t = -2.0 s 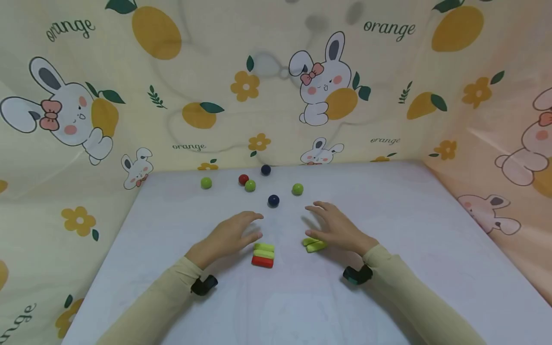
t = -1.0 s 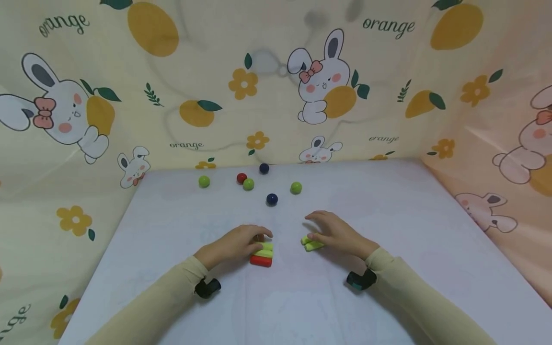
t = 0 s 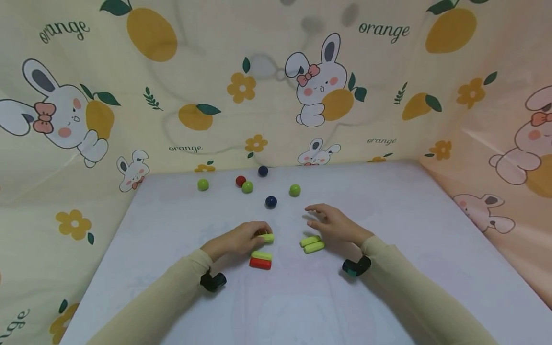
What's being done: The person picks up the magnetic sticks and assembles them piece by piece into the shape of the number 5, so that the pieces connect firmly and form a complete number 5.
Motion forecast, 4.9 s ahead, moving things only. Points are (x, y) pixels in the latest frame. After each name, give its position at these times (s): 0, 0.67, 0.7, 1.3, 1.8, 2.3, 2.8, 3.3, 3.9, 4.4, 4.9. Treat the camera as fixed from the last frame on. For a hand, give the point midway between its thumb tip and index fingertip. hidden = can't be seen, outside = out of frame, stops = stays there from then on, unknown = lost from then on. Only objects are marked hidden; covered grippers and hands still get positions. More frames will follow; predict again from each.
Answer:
light green magnetic stick: (266, 238) (272, 232) (272, 232) (273, 230) (274, 228) (276, 225) (278, 223) (280, 221) stops
green magnetic ball: (295, 191) (295, 191) (295, 191) (295, 191) (294, 191) (300, 198) (299, 208) (297, 217) stops
left hand: (274, 238) (280, 231) (280, 231) (280, 231) (281, 229) (283, 225) (284, 224) (287, 221) (288, 220) (281, 219) (266, 215)
right hand: (311, 216) (308, 201) (308, 200) (301, 187) (299, 189) (304, 198) (302, 208) (300, 216) stops

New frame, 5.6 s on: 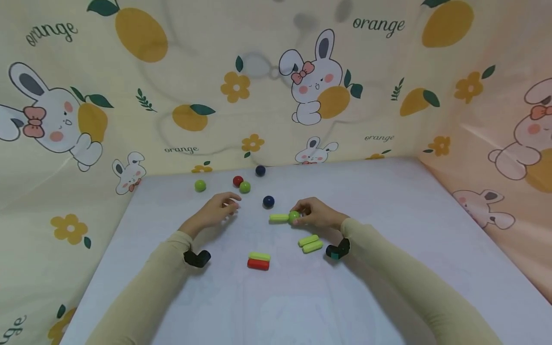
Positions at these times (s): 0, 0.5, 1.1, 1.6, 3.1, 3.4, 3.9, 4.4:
green magnetic ball: (200, 186) (200, 186) (200, 186) (200, 189) (231, 195) (241, 201) (255, 208) (262, 211)
left hand: (245, 203) (226, 190) (208, 178) (207, 187) (239, 193) (249, 200) (264, 209) (270, 211)

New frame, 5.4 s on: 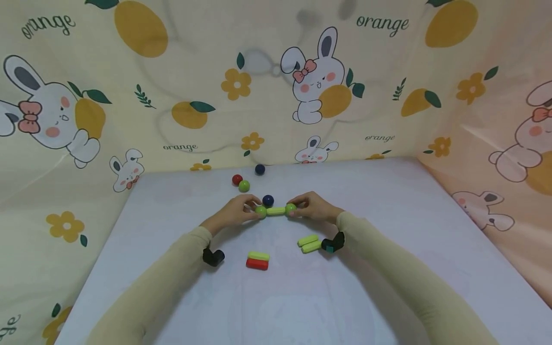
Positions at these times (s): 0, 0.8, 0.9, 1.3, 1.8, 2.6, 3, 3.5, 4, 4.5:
light green magnetic stick: (258, 256) (258, 256) (258, 256) (258, 256) (258, 256) (258, 255) (257, 254) (253, 243) (252, 232) (260, 232)
left hand: (267, 210) (251, 212) (250, 213) (255, 226) (266, 245) (267, 253) (268, 253) (263, 243) (261, 231) (267, 229)

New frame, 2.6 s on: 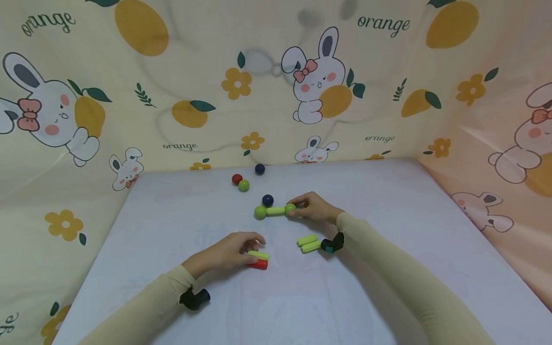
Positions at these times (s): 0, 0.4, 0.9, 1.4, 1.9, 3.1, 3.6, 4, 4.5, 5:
light green magnetic stick: (258, 255) (256, 254) (253, 243) (252, 232) (260, 232) (262, 224) stops
left hand: (267, 253) (268, 253) (263, 243) (261, 231) (267, 229) (268, 222) stops
right hand: (292, 210) (293, 210) (293, 209) (293, 210) (293, 210) (294, 210) (293, 209) (293, 208) (291, 199) (281, 193)

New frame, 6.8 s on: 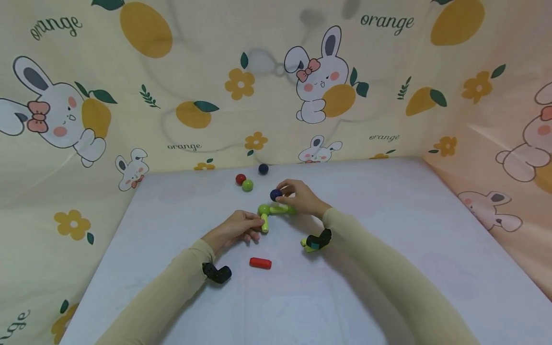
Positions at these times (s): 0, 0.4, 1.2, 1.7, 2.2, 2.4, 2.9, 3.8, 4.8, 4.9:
dark blue magnetic ball: (276, 195) (273, 212) (267, 237) stops
left hand: (270, 222) (269, 222) (269, 222) (269, 222) (268, 222) (266, 224) (265, 222) (260, 218) (272, 234) (272, 234)
right hand: (281, 194) (278, 212) (271, 237) (270, 235) (270, 236) (270, 237) (271, 237) (295, 225) (315, 229) (317, 230)

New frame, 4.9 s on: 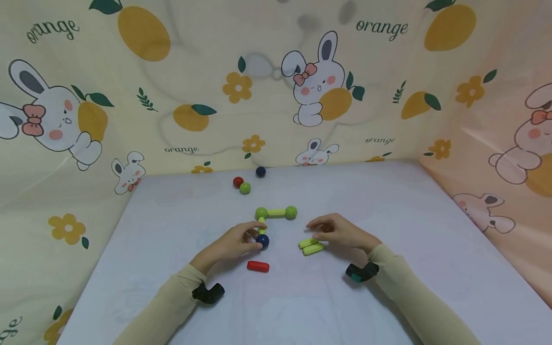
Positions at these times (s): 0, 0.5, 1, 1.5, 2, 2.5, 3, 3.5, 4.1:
light green magnetic stick: (308, 242) (308, 242) (308, 243) (308, 243) (309, 242) (309, 236) (305, 232) (293, 235) (282, 237)
right hand: (315, 232) (318, 238) (319, 241) (318, 241) (319, 238) (318, 232) (316, 229) (305, 232) (292, 234)

